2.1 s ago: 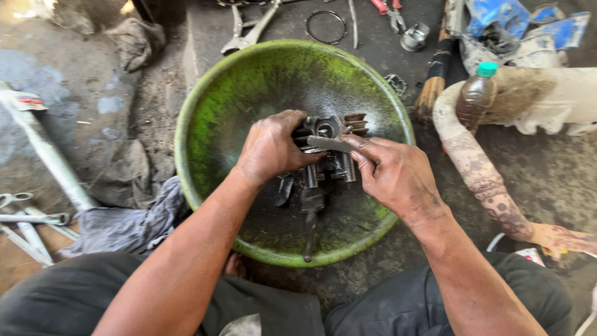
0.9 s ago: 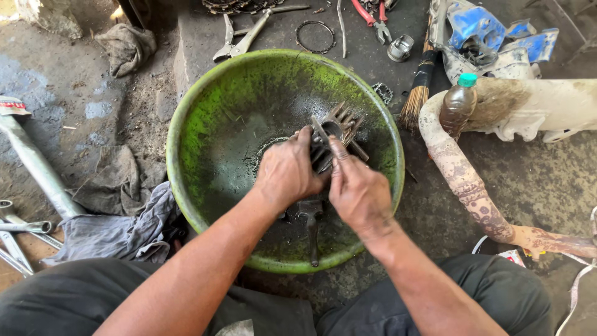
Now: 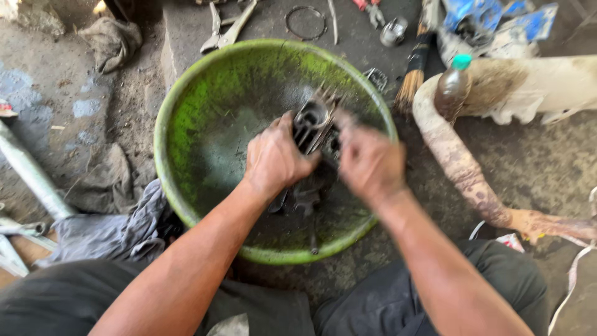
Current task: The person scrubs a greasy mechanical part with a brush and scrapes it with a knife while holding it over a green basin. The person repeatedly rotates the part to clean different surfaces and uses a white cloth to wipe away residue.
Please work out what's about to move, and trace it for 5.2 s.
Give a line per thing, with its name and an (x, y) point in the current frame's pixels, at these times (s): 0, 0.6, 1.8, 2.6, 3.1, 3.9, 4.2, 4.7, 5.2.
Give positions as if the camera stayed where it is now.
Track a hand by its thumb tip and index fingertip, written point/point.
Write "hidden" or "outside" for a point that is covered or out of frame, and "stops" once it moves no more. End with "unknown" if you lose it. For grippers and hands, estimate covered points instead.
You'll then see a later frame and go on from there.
flat metal scraper blade: (338, 117) (321, 126) (339, 101) (384, 103) (320, 130) (327, 129) (339, 109) (371, 102) (371, 99)
left hand: (316, 153)/(285, 112) (319, 150)/(289, 104) (321, 150)/(298, 105) (312, 152)/(300, 109) (313, 151)/(298, 104) (317, 149)/(287, 104) (320, 150)/(291, 110) (311, 154)/(294, 114) (309, 152)/(299, 106)
right hand: (345, 133)/(337, 128) (339, 140)/(331, 129) (353, 124)/(347, 108) (392, 128)/(380, 123) (333, 142)/(338, 151) (344, 133)/(344, 139) (348, 113)/(358, 127) (378, 110)/(382, 121) (385, 113)/(382, 96)

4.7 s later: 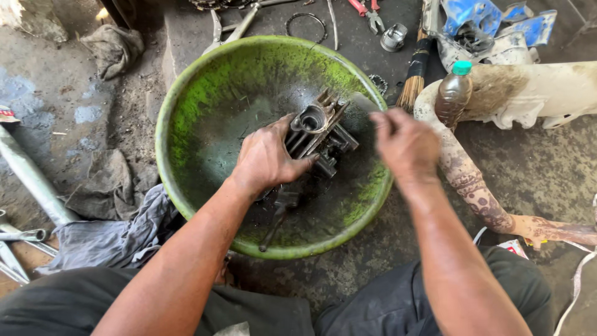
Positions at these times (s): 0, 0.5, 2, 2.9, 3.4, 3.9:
greasy finned engine cylinder head: (316, 131) (316, 131) (311, 146) stops
flat metal scraper blade: (368, 107) (367, 104) (329, 120) (329, 120) (352, 130) (339, 122)
left hand: (309, 160)/(291, 120) (306, 158)/(296, 112) (315, 163)/(308, 130) (317, 159)/(302, 125) stops
right hand: (375, 115)/(379, 126) (381, 118)/(378, 101) (338, 144)/(334, 122) (337, 134)/(336, 115) (352, 142)/(354, 124) (339, 136)/(342, 121)

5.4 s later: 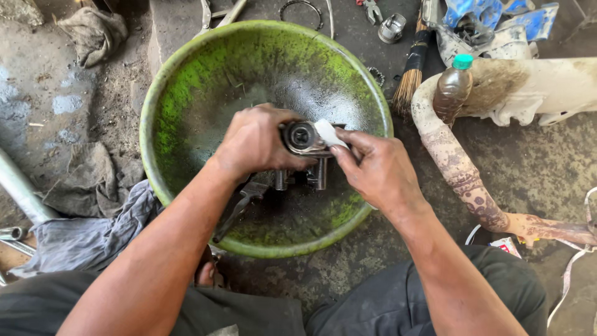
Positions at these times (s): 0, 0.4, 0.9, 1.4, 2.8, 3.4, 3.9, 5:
greasy finned engine cylinder head: (302, 146) (309, 148) (305, 143) (305, 142) (306, 140) (311, 135) (311, 130) (320, 131)
flat metal scraper blade: (331, 136) (327, 122) (339, 148) (336, 128) (337, 130) (353, 134) (341, 147) (355, 140)
left hand: (309, 161)/(299, 123) (310, 165)/(302, 126) (305, 158)/(297, 117) (307, 158)/(299, 119) (313, 159)/(296, 121) (321, 153)/(288, 120) (326, 148)/(284, 108) (331, 137)/(312, 100)
right hand: (335, 150)/(338, 133) (331, 134)/(334, 118) (340, 162)/(338, 145) (340, 126)/(337, 115) (339, 136)/(332, 125) (343, 134)/(345, 122) (339, 164)/(339, 143) (346, 146)/(350, 136)

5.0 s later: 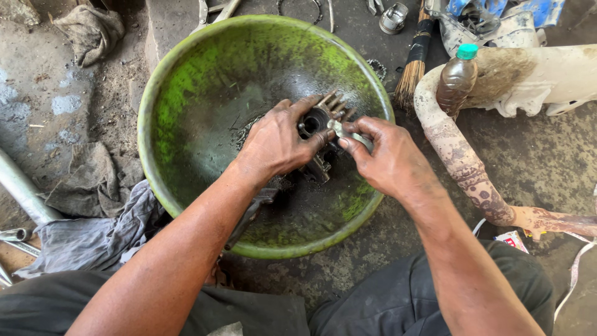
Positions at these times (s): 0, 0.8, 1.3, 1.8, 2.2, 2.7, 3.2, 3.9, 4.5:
greasy finned engine cylinder head: (318, 129) (319, 132) (320, 134) (321, 136) (321, 134) (319, 138) (316, 129) (308, 143) (305, 146)
flat metal scraper blade: (354, 137) (353, 144) (351, 151) (348, 152) (351, 151) (348, 153) (348, 139) (383, 146) (375, 96)
left hand: (328, 135)/(310, 97) (329, 141)/(318, 94) (324, 150)/(324, 95) (327, 148)/(328, 94) (324, 149)/(327, 93) (323, 151)/(324, 99) (323, 133)/(318, 92) (284, 161)/(311, 115) (284, 163)/(306, 120)
right hand: (344, 143)/(349, 133) (348, 153)/(349, 145) (345, 158)/(348, 149) (341, 157)/(344, 149) (344, 157)/(346, 148) (342, 159)/(343, 150) (339, 146)/(341, 138) (372, 132)/(360, 118) (369, 122)/(367, 123)

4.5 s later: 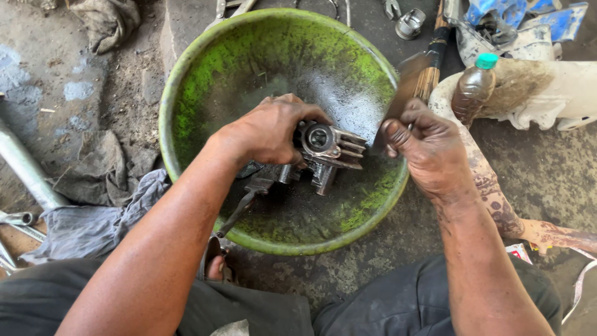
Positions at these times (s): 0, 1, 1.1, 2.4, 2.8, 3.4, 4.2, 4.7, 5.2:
flat metal scraper blade: (399, 103) (365, 116) (364, 111) (438, 96) (446, 87) (415, 94) (415, 96) (371, 112) (402, 96)
right hand: (392, 128)/(389, 129) (355, 138)/(360, 134) (352, 134)/(358, 124) (387, 111)/(405, 81) (397, 104)/(399, 98) (382, 105)/(386, 101) (375, 111)/(373, 117) (343, 130)/(345, 133) (363, 118)/(370, 115)

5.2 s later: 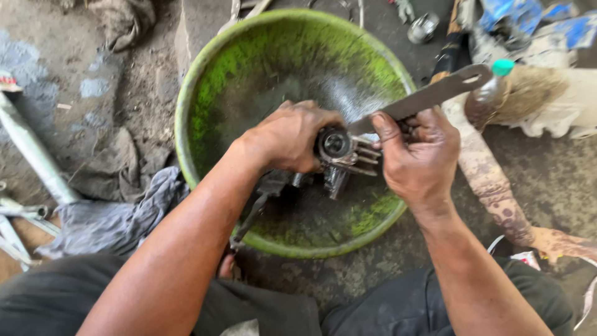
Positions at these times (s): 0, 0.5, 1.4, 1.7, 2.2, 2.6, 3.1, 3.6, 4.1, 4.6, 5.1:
flat metal scraper blade: (420, 101) (445, 106) (385, 180) (384, 185) (373, 190) (372, 186) (394, 150) (412, 154) (395, 172) (377, 146) (397, 155)
left hand: (314, 165)/(340, 131) (311, 165)/(336, 125) (314, 166)/(335, 122) (313, 164)/(338, 121) (326, 165)/(356, 126) stops
right hand: (380, 122)/(386, 119) (430, 110)/(423, 104) (371, 188)/(374, 180) (376, 193)/(371, 178) (367, 193)/(355, 175) (367, 176)/(353, 159) (393, 158)/(387, 149) (401, 150)/(402, 150) (379, 154)/(376, 147) (383, 147)/(370, 140) (384, 150)/(380, 141)

